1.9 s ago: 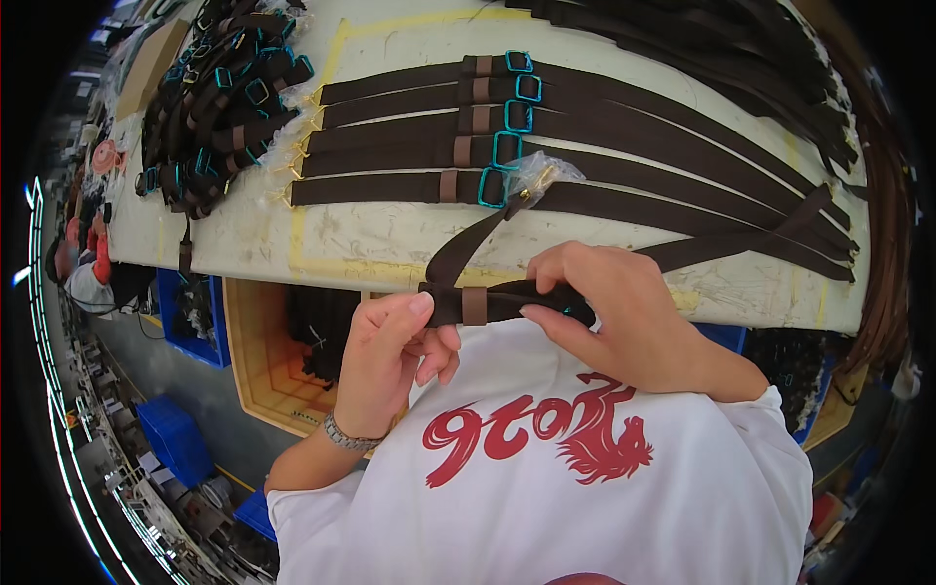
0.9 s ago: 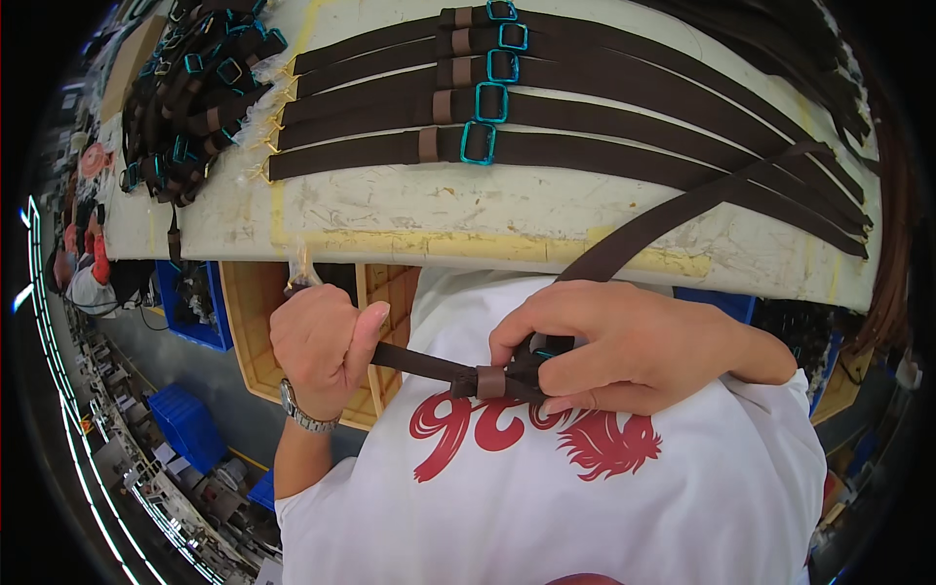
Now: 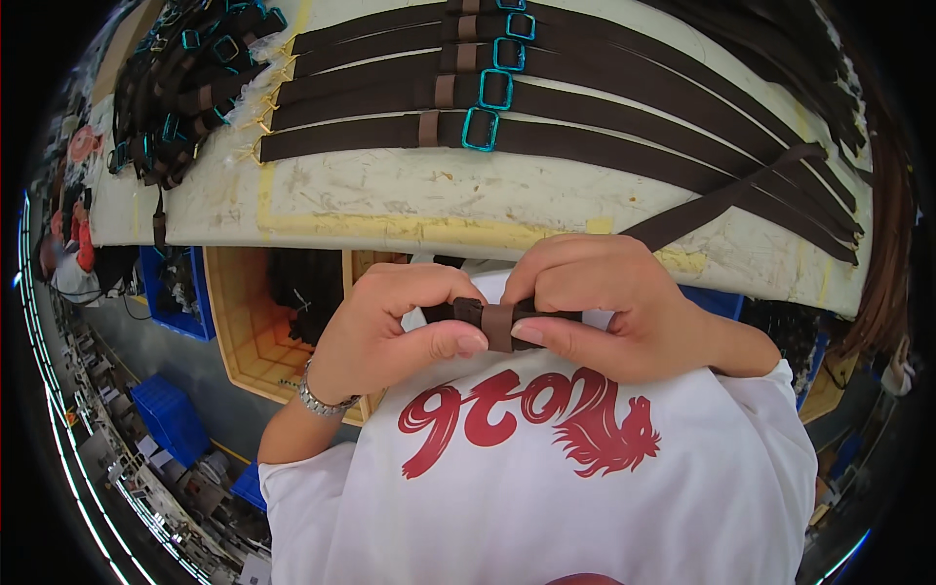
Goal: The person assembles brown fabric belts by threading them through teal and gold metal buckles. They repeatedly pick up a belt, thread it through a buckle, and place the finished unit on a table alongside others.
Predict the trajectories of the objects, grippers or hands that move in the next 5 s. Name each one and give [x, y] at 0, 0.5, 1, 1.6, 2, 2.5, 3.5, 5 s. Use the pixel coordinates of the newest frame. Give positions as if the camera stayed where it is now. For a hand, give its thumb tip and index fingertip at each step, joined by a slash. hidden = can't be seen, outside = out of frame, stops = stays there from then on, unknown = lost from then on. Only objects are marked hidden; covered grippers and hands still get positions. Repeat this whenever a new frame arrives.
brown fabric belt with teal buckle: [524, 316] [534, 311] [521, 304] [534, 309] [556, 325] [564, 324] [587, 334] [590, 177]
left hand: [485, 347]/[468, 327] [490, 358]/[488, 340] [483, 299]/[517, 340] [486, 307]/[502, 322] [436, 319]/[461, 307] [512, 376]/[526, 312] [489, 379]/[488, 340] [287, 157]/[272, 181]
right hand: [530, 341]/[565, 335] [526, 292]/[566, 304] [533, 327]/[559, 302] [526, 298]/[535, 290] [570, 378]/[527, 353] [526, 373]/[556, 371] [644, 338]/[665, 320] [875, 246]/[875, 251]

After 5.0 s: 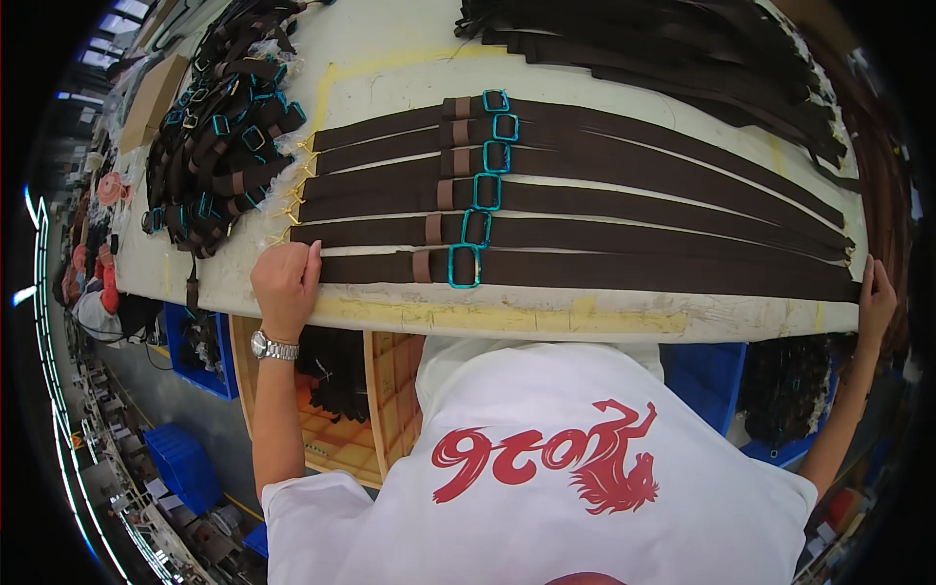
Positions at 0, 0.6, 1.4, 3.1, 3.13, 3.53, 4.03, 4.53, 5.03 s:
brown fabric belt with teal buckle: [563, 269] [575, 271] [565, 241] stops
long brown fabric strap: hidden hidden hidden [746, 251] [753, 253] [541, 295] [590, 253] [602, 321] [603, 350]
short brown strap with teal buckle and gold clip: hidden hidden hidden hidden hidden [217, 126] [378, 160] [420, 253] [489, 297]
left hand: [315, 243]/[302, 264] [357, 243]/[352, 196] [394, 234]/[390, 206] [359, 155]/[371, 153] [315, 144]/[323, 138] [219, 136]/[204, 120] [388, 188]/[385, 123] [408, 284]/[435, 203] [508, 340]/[503, 259]
right hand: [865, 257]/[866, 262] [810, 235]/[815, 221] [629, 42]/[638, 33] [536, 289]/[548, 286] [535, 297]/[550, 297] [535, 322]/[525, 328] [457, 123]/[448, 169] [482, 251]/[495, 245] [507, 294]/[519, 285]

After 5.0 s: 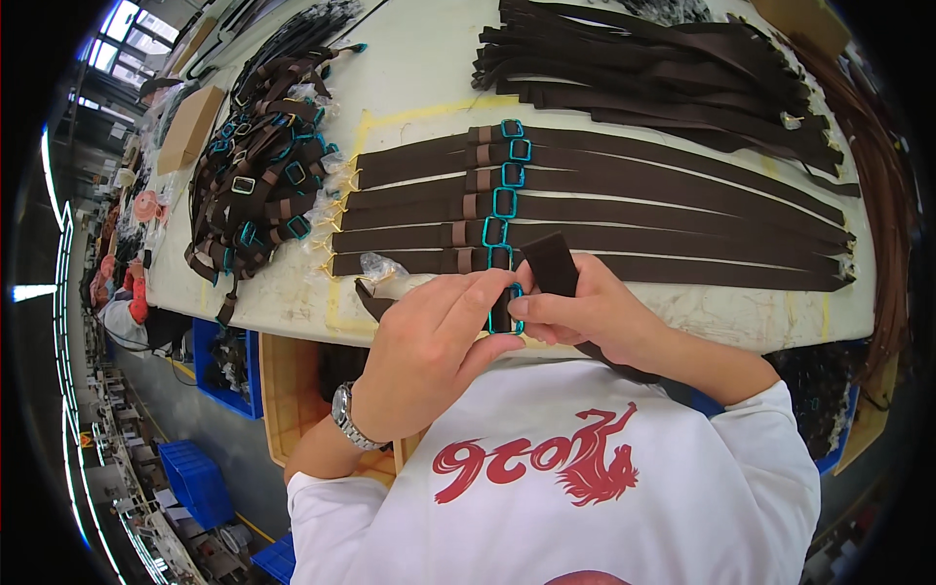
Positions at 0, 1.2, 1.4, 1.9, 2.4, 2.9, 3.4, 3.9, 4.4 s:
long brown fabric strap: [600, 355] [572, 414] [566, 432] [554, 412] [565, 386] [563, 397] [575, 384] stops
short brown strap with teal buckle and gold clip: [500, 312] [518, 385] [524, 416] [515, 405] [525, 394] [526, 407] [527, 395] [529, 381] [524, 386]
left hand: [517, 351]/[510, 279] [521, 422]/[527, 356] [525, 449]/[538, 386] [518, 441]/[521, 376] [529, 434]/[531, 369] [527, 436]/[532, 382] [525, 433]/[539, 363] [522, 418]/[504, 393] [501, 395]/[481, 394]
right hand: [514, 309]/[526, 302] [541, 386]/[550, 432] [538, 419]/[563, 450] [541, 393]/[548, 425] [547, 401]/[549, 421] [546, 408]/[545, 431] [542, 389]/[520, 343] [547, 394]/[531, 369] [539, 406]/[528, 369]

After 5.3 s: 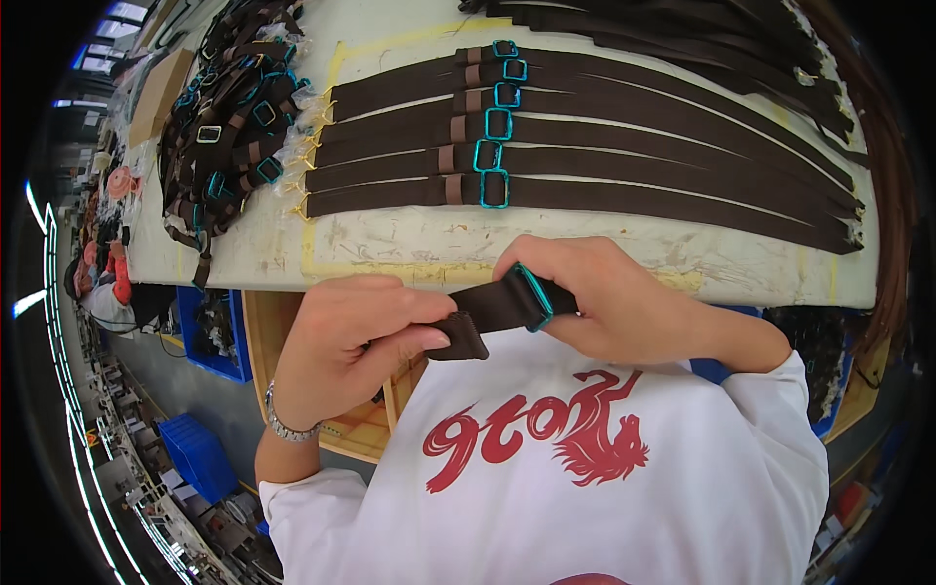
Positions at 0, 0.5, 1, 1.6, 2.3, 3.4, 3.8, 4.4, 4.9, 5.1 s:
long brown fabric strap: [556, 298] [569, 331] [556, 345] [553, 350] [557, 330] [565, 342] [573, 346] [567, 336] [570, 329] [575, 332]
short brown strap with teal buckle and gold clip: [529, 295] [504, 295] [510, 294] [513, 298] [500, 295] [506, 296] [509, 293] [514, 293] [527, 338] [536, 342]
left hand: [441, 346]/[437, 323] [467, 360]/[459, 346] [489, 366]/[491, 366] [491, 386]/[490, 388] [496, 362]/[498, 371] [506, 356]/[509, 360] [523, 354]/[536, 359] [525, 357]/[538, 353] [525, 332]/[542, 329] [513, 336]/[520, 340]
right hand: [537, 322]/[510, 289] [554, 382]/[533, 346] [537, 370]/[517, 348] [537, 370]/[519, 349] [530, 385]/[507, 321] [545, 390]/[517, 332] [556, 389]/[530, 332] [547, 384]/[521, 318] [548, 377]/[525, 311] [550, 382]/[529, 312]

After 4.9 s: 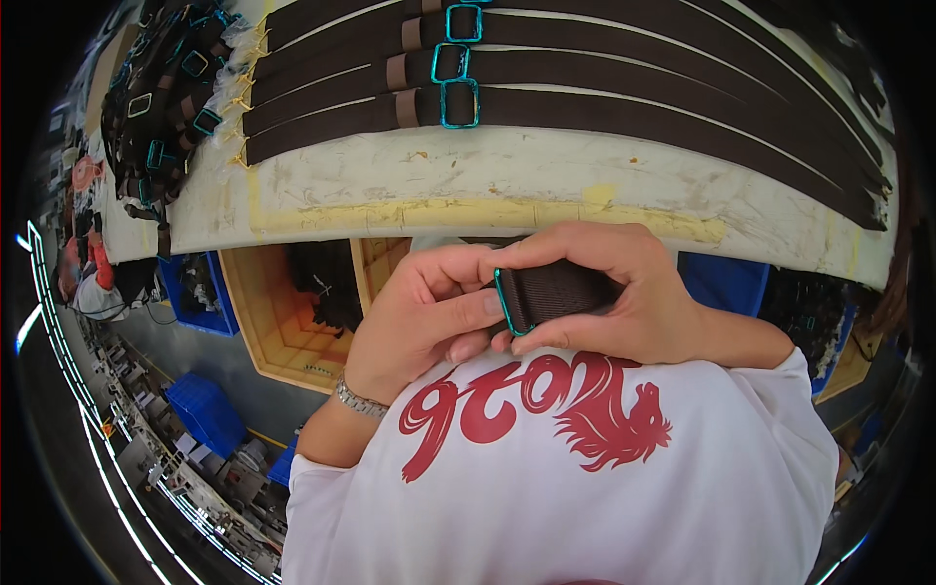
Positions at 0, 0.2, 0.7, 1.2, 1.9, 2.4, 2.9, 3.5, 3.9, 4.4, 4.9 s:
long brown fabric strap: [562, 290] [567, 294] [550, 291] [461, 345] [407, 480] [578, 274] [563, 256] [571, 254] [569, 252] [574, 256] [548, 238]
short brown strap with teal buckle and gold clip: [506, 300] [517, 305] [496, 308] [413, 396] [263, 148] [573, 123] [576, 100] [577, 123] [580, 128] [577, 135] [584, 131]
left hand: [502, 293]/[525, 287] [487, 296]/[498, 299] [473, 293]/[489, 237] [375, 378]/[374, 333] [167, 532]/[126, 491] [462, 212]/[490, 209] [502, 200]/[522, 195] [526, 200]/[509, 202] [528, 219]/[521, 208] [532, 237]/[523, 228] [542, 197]/[530, 179]
right hand: [532, 347]/[502, 266] [534, 358]/[507, 270] [518, 352]/[498, 277] [441, 426]/[403, 360] unknown

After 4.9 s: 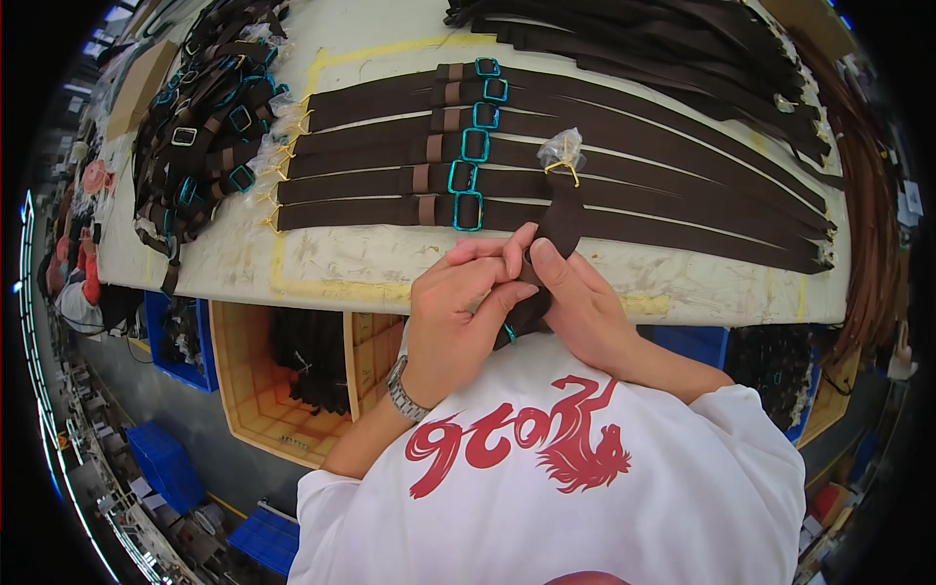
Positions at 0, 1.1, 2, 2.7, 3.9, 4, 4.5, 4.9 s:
long brown fabric strap: [529, 316] [516, 357] [520, 335] [513, 410] [546, 416] [548, 416] [530, 412] [594, 379]
short brown strap with teal buckle and gold clip: [556, 237] [527, 255] [454, 301] [442, 398] [498, 411] [499, 414] [482, 421] [467, 393]
left hand: [524, 287]/[516, 273] [495, 323]/[510, 263] [428, 319]/[432, 338] [408, 352]/[377, 366] [499, 465]/[511, 373] [502, 461]/[513, 375] [486, 443]/[476, 400] [460, 424]/[460, 389]
right hand: [548, 227]/[512, 279] [513, 274]/[488, 317] [515, 359]/[522, 335] [536, 419]/[549, 413] [515, 404]/[549, 439] [516, 404]/[551, 439] [551, 419]/[592, 428] [577, 420]/[607, 385]

